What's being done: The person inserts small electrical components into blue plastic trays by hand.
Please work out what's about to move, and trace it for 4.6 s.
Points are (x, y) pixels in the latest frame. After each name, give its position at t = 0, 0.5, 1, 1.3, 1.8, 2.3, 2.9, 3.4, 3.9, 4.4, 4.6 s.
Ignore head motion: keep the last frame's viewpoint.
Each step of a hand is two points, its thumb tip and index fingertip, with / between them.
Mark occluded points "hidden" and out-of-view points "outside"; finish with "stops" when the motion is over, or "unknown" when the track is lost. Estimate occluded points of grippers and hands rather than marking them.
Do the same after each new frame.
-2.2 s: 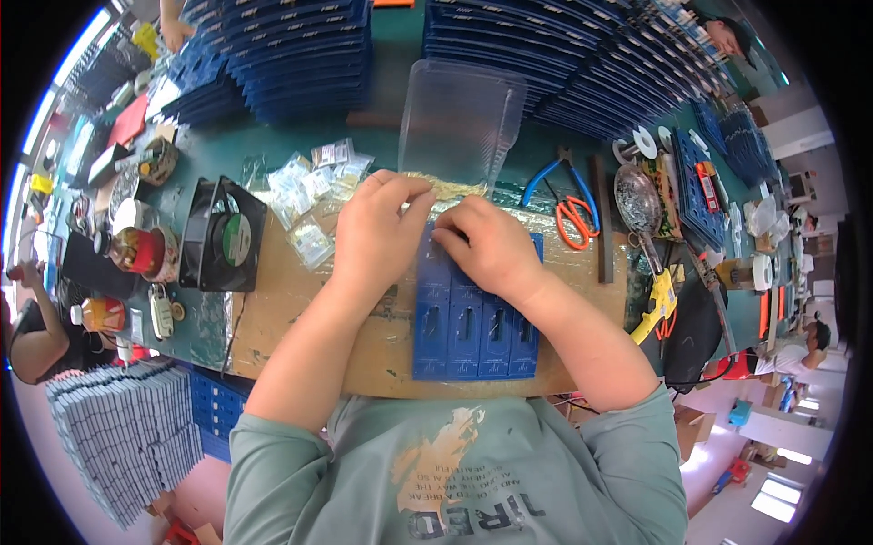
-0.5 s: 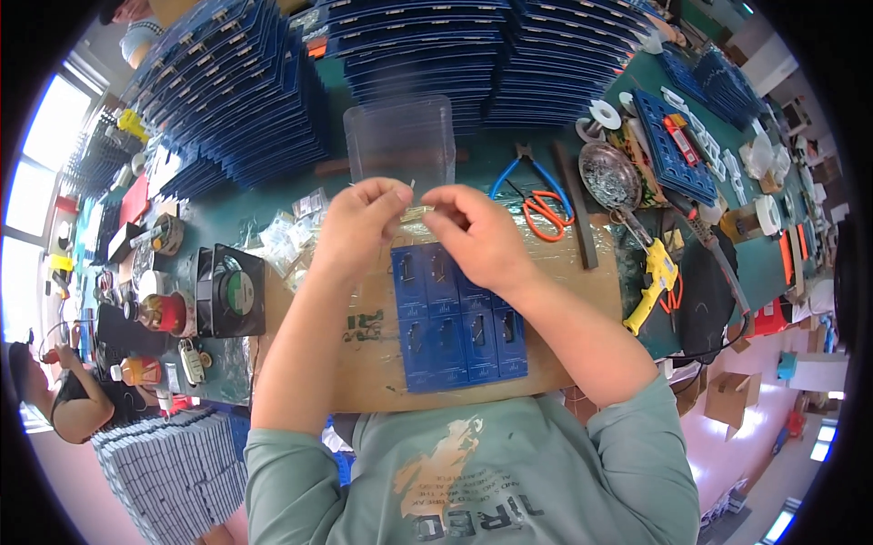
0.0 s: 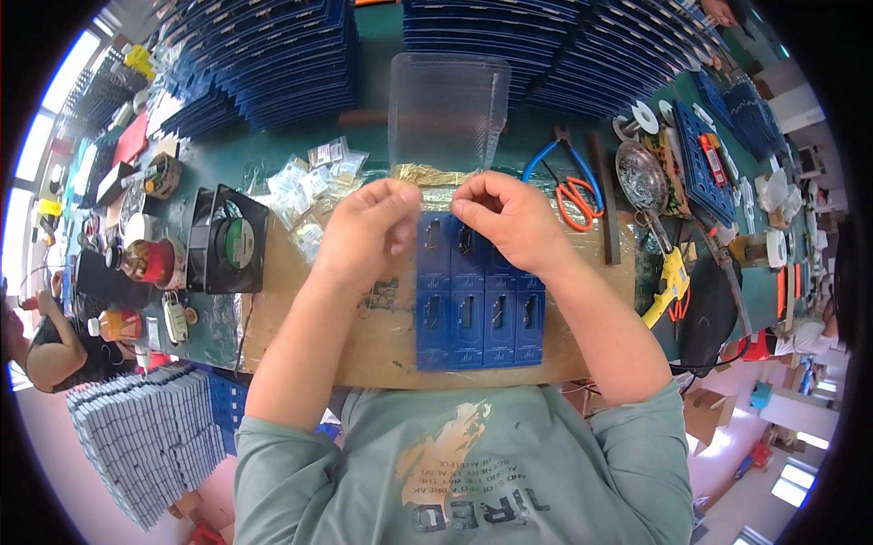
small bunch of brass pins: (416, 195) hidden hidden hidden (413, 189) hidden hidden hidden (417, 190) (397, 175) (397, 176)
small brass pin: hidden hidden hidden hidden (420, 201) (438, 231) (433, 233) hidden hidden hidden hidden
small brass pin: hidden hidden hidden hidden hidden hidden hidden hidden (423, 203) (433, 232) (437, 244)
left hand: (412, 189)/(414, 203) (394, 181)/(403, 189) (399, 178)/(404, 193) (400, 179)/(405, 194) (407, 184)/(412, 195) (395, 177)/(401, 189) (400, 178)/(404, 192) (404, 180)/(408, 195) (409, 183)/(414, 195) (391, 175)/(395, 187) (391, 176)/(395, 187)
right hand: (454, 207)/(456, 206) (443, 223)/(447, 220) (444, 232)/(444, 226) (444, 236)/(441, 226) (425, 202)/(429, 203) (447, 230)/(452, 229) (439, 228)/(450, 227) (436, 234)/(447, 230) (425, 212)/(434, 208) (441, 228)/(447, 228) (444, 245)/(450, 242)

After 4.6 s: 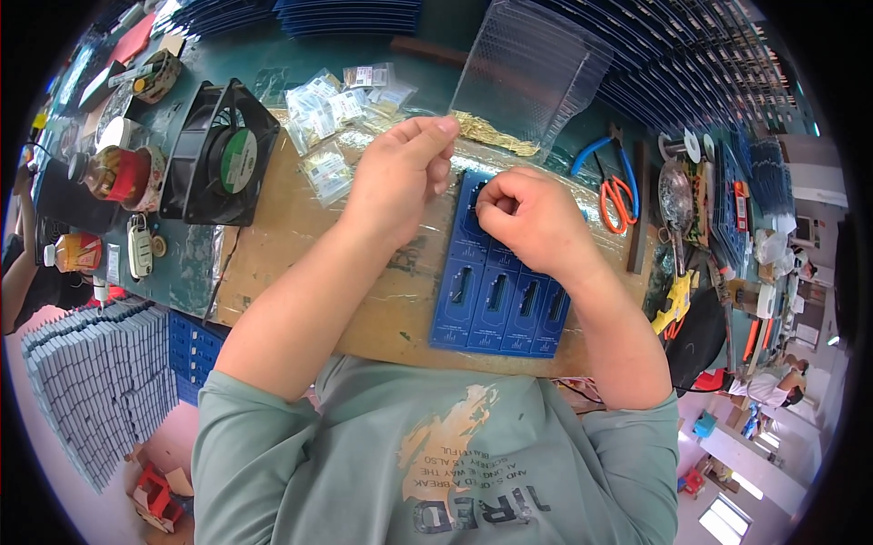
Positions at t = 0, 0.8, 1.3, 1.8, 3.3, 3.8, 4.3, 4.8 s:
small bunch of brass pins: (456, 121) (472, 137) (482, 146) (478, 144) hidden hidden hidden hidden
small brass pin: hidden hidden (480, 161) (481, 154) (473, 198) hidden hidden hidden
left hand: (450, 119)/(448, 133) (465, 133)/(462, 146) (474, 142)/(474, 155) (470, 138)/(470, 154) (451, 123)/(455, 136) (455, 127)/(455, 138) (465, 136)/(468, 148) (474, 141)/(472, 156)
right hand: (485, 211)/(489, 209) (473, 212)/(484, 214) (494, 167)/(497, 154) (492, 167)/(491, 150) (484, 207)/(485, 204) (477, 213)/(482, 207) (476, 207)/(491, 203) (476, 174)/(488, 158)

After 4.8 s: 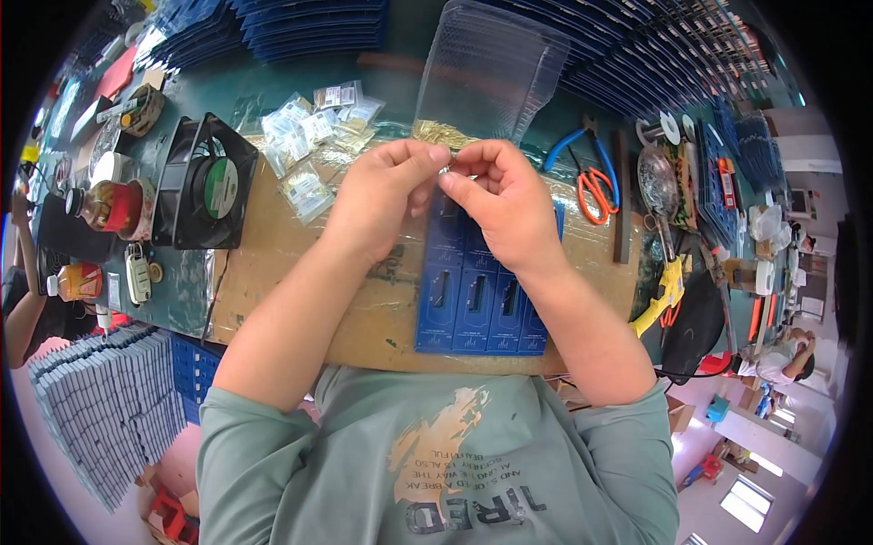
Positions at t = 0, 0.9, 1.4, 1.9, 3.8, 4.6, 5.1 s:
small brass pin: (445, 169) (470, 233) (442, 248) (433, 261) (442, 278) hidden hidden
left hand: (440, 148)/(441, 163) (417, 132)/(428, 142) (424, 135)/(432, 139) (438, 142)/(441, 141) (459, 177)/(455, 168) (459, 178)/(460, 172) (469, 195)/(469, 187)
right hand: (445, 180)/(457, 163) (497, 239)/(484, 231) (471, 270)/(457, 248) (455, 271)/(449, 260) (455, 277)/(460, 271) (447, 288)/(451, 281) (484, 206)/(491, 191)

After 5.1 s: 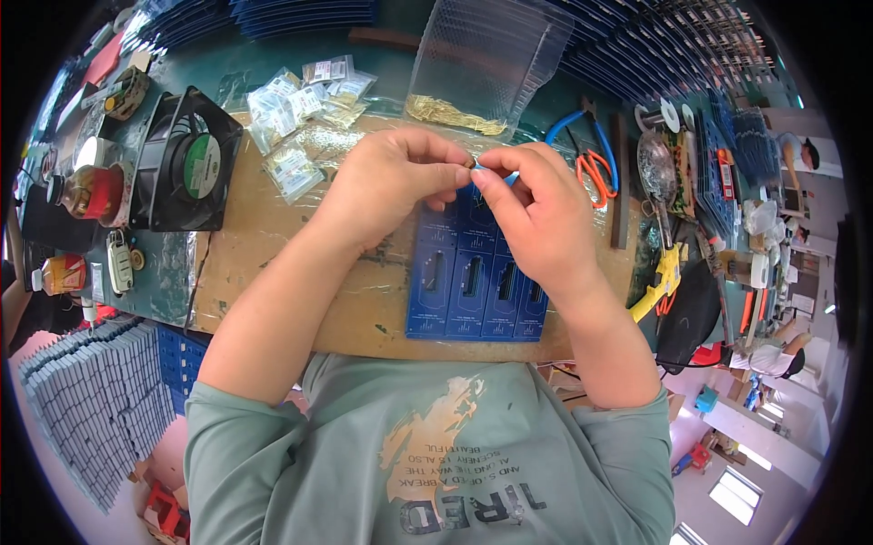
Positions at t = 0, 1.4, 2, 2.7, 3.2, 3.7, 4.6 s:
small bunch of brass pins: (471, 161) (460, 143) (464, 138) (473, 145) (451, 120) (452, 124) hidden
small brass pin: (476, 165) (430, 280) hidden hidden hidden hidden hidden
small brass pin: hidden hidden hidden (468, 158) (431, 280) (431, 284) hidden
left hand: (464, 172)/(464, 165) (454, 146)/(457, 144) (448, 135)/(456, 144) (464, 140)/(468, 151) (438, 116)/(444, 129) (442, 118)/(449, 131) (433, 137)/(434, 147)
right hand: (481, 184)/(488, 169) (441, 269)/(446, 264) (437, 274)/(440, 265) (473, 162)/(463, 164) (447, 280)/(449, 276) (445, 283)/(449, 280) (421, 282)/(429, 277)

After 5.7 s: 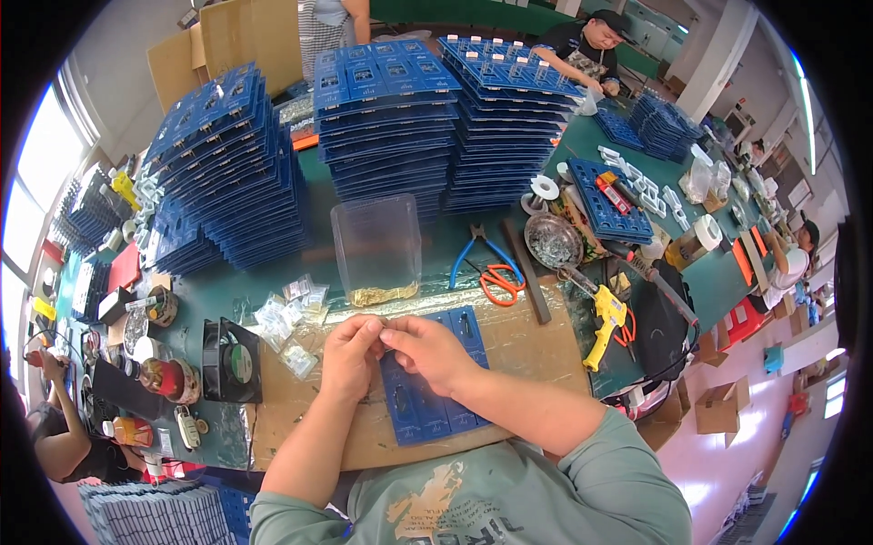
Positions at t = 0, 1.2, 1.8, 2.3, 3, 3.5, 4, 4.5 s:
left hand: (373, 323)/(380, 325) (330, 308)/(336, 308) (332, 308)/(339, 309) stops
right hand: (383, 334)/(378, 334) (436, 249)/(423, 231) (436, 244)/(427, 218) (434, 244)/(424, 221) (435, 240)/(424, 217) (438, 237)/(427, 214) (444, 223)/(441, 186) (449, 214)/(440, 179)

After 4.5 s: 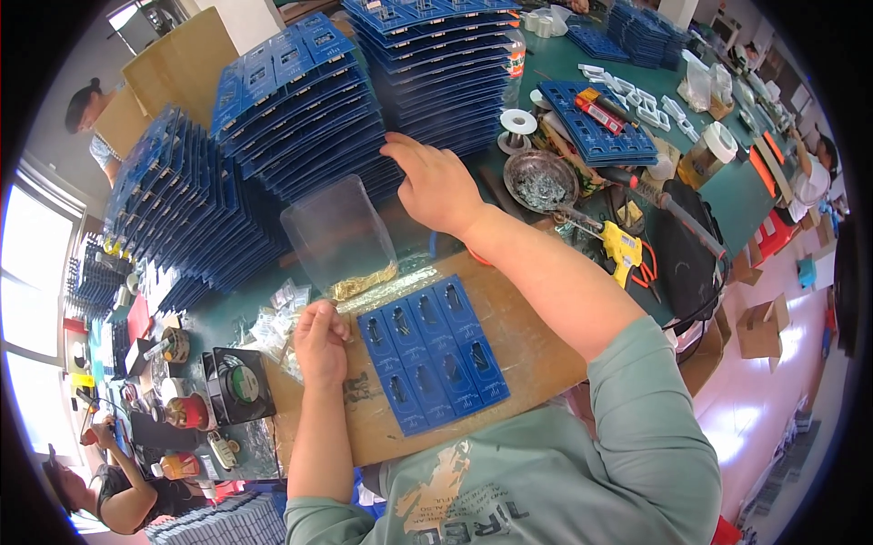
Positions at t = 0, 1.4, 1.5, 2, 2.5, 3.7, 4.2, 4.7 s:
small brass pin: hidden hidden hidden hidden hidden (369, 325) (376, 314) (403, 326)
left hand: (322, 306)/(329, 306) (325, 305)/(332, 307) (325, 305)/(331, 306) (326, 303)/(333, 305) (329, 302)/(336, 304) (360, 311)/(366, 308) (366, 314)/(371, 314) (353, 303)/(361, 304)
right hand: (411, 180)/(387, 147) (402, 137)/(373, 101) (400, 133)/(371, 95) (400, 122)/(366, 92) (382, 111)/(350, 71) (369, 322)/(360, 296) (378, 315)/(373, 293) (409, 327)/(397, 300)

